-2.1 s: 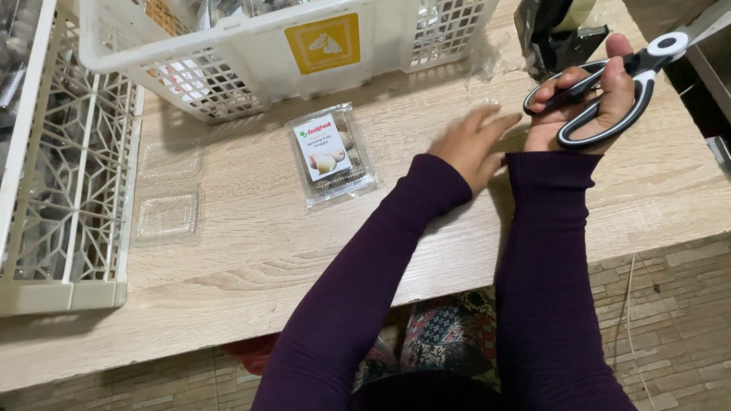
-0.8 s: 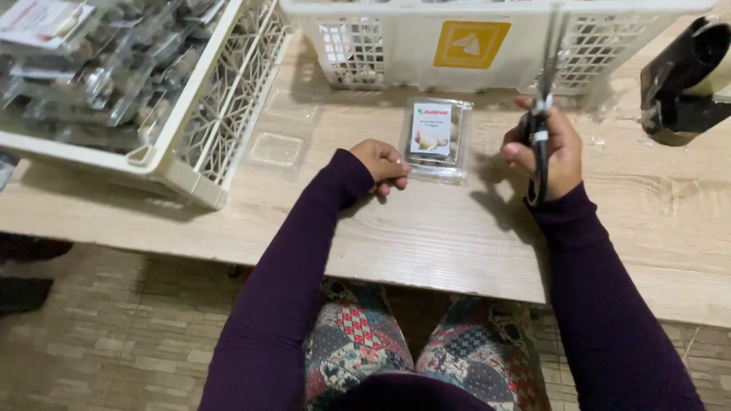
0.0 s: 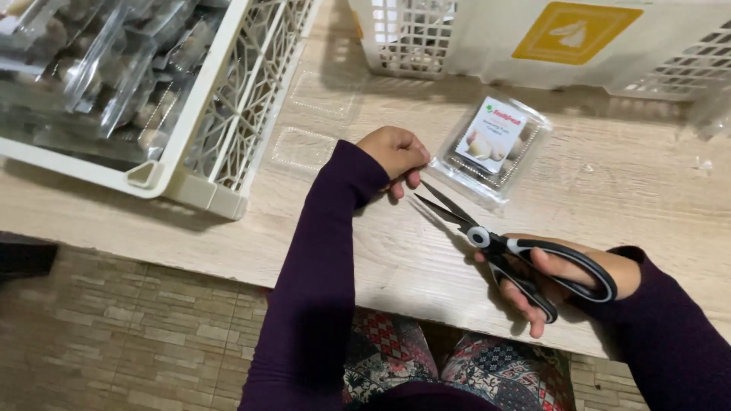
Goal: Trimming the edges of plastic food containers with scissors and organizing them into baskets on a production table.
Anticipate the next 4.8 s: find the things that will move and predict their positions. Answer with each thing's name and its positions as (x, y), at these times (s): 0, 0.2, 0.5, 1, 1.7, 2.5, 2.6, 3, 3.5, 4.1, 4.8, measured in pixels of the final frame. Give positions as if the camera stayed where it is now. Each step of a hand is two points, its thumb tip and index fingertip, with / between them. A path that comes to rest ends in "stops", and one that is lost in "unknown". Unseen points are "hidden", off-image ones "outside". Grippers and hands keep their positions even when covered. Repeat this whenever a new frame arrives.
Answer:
black and white scissors: (503, 248) (518, 236) (522, 233) (493, 276) (462, 249) (460, 246) (459, 246) (463, 262) (554, 299) (563, 242) (565, 234)
labeled clear garlic container: (493, 143) (492, 144) (493, 143) (501, 151) (499, 152) (491, 156) (491, 157) (493, 158) (493, 144) (509, 156) (509, 156)
left hand: (424, 158)/(427, 167) (431, 166)/(428, 172) (423, 163)/(424, 170) (453, 184)/(440, 198) (446, 192)/(446, 200) (448, 194)/(448, 196) (447, 193)/(447, 196) (448, 169)/(451, 175) (486, 202)/(518, 192) (526, 194)/(553, 183) (527, 194)/(553, 181)
right hand: (536, 255)/(474, 263) (567, 245)/(492, 251) (564, 243)/(497, 246) (509, 287)/(484, 318) (459, 254)/(453, 271) (456, 248)/(452, 264) (455, 248)/(452, 265) (461, 267)/(447, 273) (564, 305)/(532, 325) (559, 245)/(541, 245) (561, 235)/(541, 233)

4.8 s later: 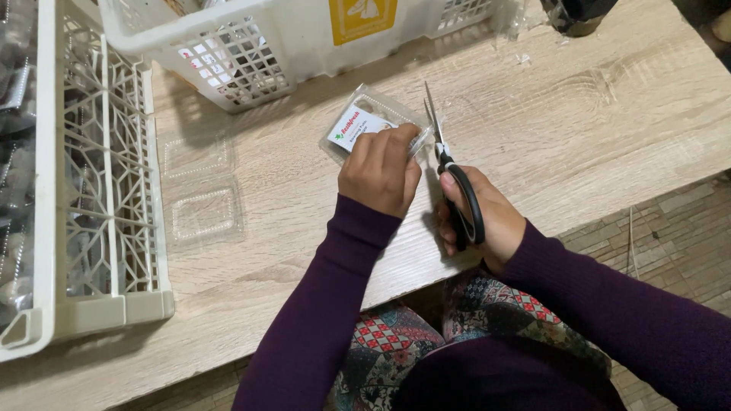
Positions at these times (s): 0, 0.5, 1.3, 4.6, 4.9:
black and white scissors: (449, 169) (454, 172) (450, 169) (532, 164) (532, 164)
labeled clear garlic container: (371, 130) (368, 128) (366, 129) (373, 181) (373, 181)
left hand: (403, 154)/(413, 132) (399, 153)/(406, 131) (399, 153)/(405, 131) (240, 300)/(226, 307) (324, 232)/(331, 229)
right hand: (443, 172)/(435, 178) (460, 178)/(446, 187) (453, 174)/(442, 180) unknown

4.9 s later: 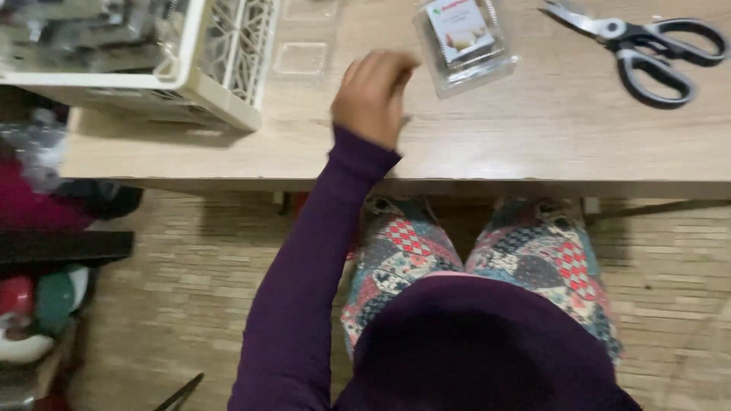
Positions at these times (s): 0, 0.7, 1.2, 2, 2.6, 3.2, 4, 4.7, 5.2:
black and white scissors: (634, 37) (660, 17) stops
labeled clear garlic container: (464, 39) (485, 34) (469, 31) (492, 32) (496, 38) (498, 19) (500, 18) (488, 49) (503, 56)
left hand: (403, 73)/(409, 73) (443, 67)/(447, 58) (399, 48)/(401, 11) (450, 65)/(433, 43) (437, 64)/(432, 36) (438, 44)/(445, 34) (431, 40)/(445, 31) (433, 46)/(420, 58) (419, 36)/(414, 43)

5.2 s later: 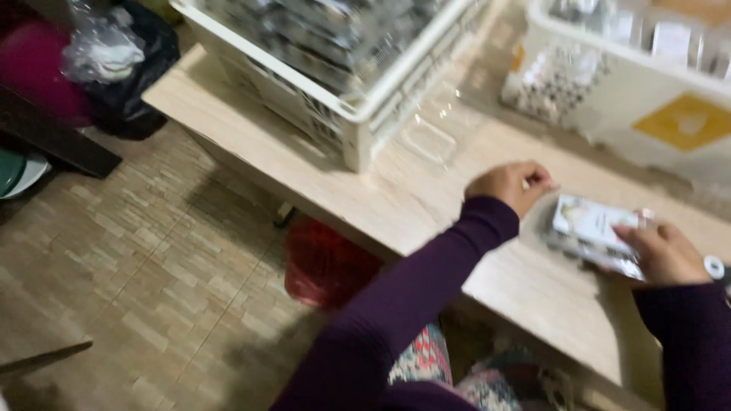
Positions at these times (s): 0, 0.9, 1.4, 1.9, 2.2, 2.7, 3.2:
labeled clear garlic container: (594, 232) outside outside stops
left hand: (554, 184)/(543, 185) (548, 178)/(536, 179) (549, 168)/(554, 163) (535, 167)/(542, 160) (536, 156)/(545, 162) (527, 172)/(545, 160) (597, 240)/(624, 254)
right hand: (623, 227)/(622, 217) outside outside outside outside (726, 363)/(721, 363) (666, 319)/(676, 307)

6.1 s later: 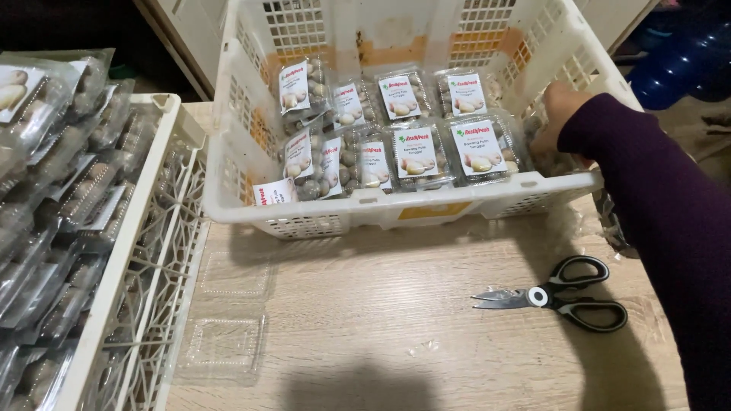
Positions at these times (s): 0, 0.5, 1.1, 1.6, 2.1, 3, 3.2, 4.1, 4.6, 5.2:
labeled clear garlic container: (548, 143) (621, 69) (438, 337) (445, 341) (446, 333) (445, 334) (443, 331) stops
strip of clear tape: hidden hidden hidden hidden hidden hidden hidden hidden outside (682, 277)
right hand: (537, 154)/(556, 104) (650, 59)/(672, 62) (451, 341)/(443, 296) (501, 276)/(498, 268) (477, 301)/(472, 286) (478, 305)/(469, 290) (477, 300)/(468, 282) (676, 209)/(664, 219) outside (689, 301)/(690, 307)

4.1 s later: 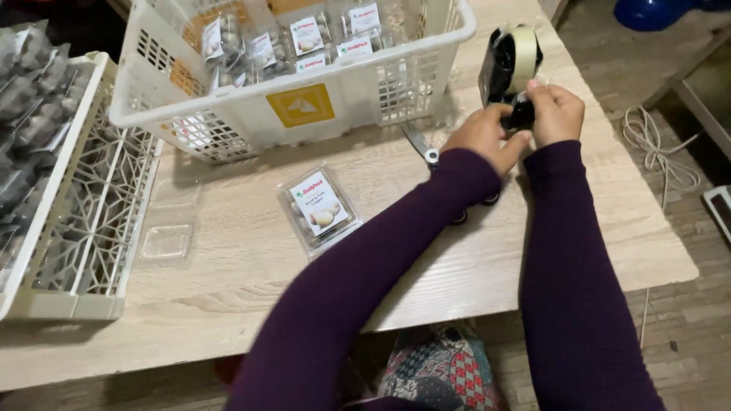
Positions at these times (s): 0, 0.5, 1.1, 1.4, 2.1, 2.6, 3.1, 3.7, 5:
strip of clear tape: hidden (544, 94) (535, 140) (534, 146) (545, 125) (359, 186) (306, 241) (326, 242) (333, 230)
left hand: (522, 136)/(509, 116) (528, 109)/(511, 101) (511, 107)/(505, 108) (531, 102)/(537, 119) (548, 96)/(542, 87) (338, 170)/(324, 145) (265, 252)/(261, 244) (290, 258)/(262, 244) (304, 252)/(307, 248)
right hand: (529, 81)/(525, 93) (547, 96)/(545, 102) (542, 160)/(542, 164) (546, 168)/(547, 174) (546, 154)/(541, 167) (379, 205)/(384, 212) (343, 225)/(348, 230) (359, 227)/(358, 220) (360, 213)/(364, 194)

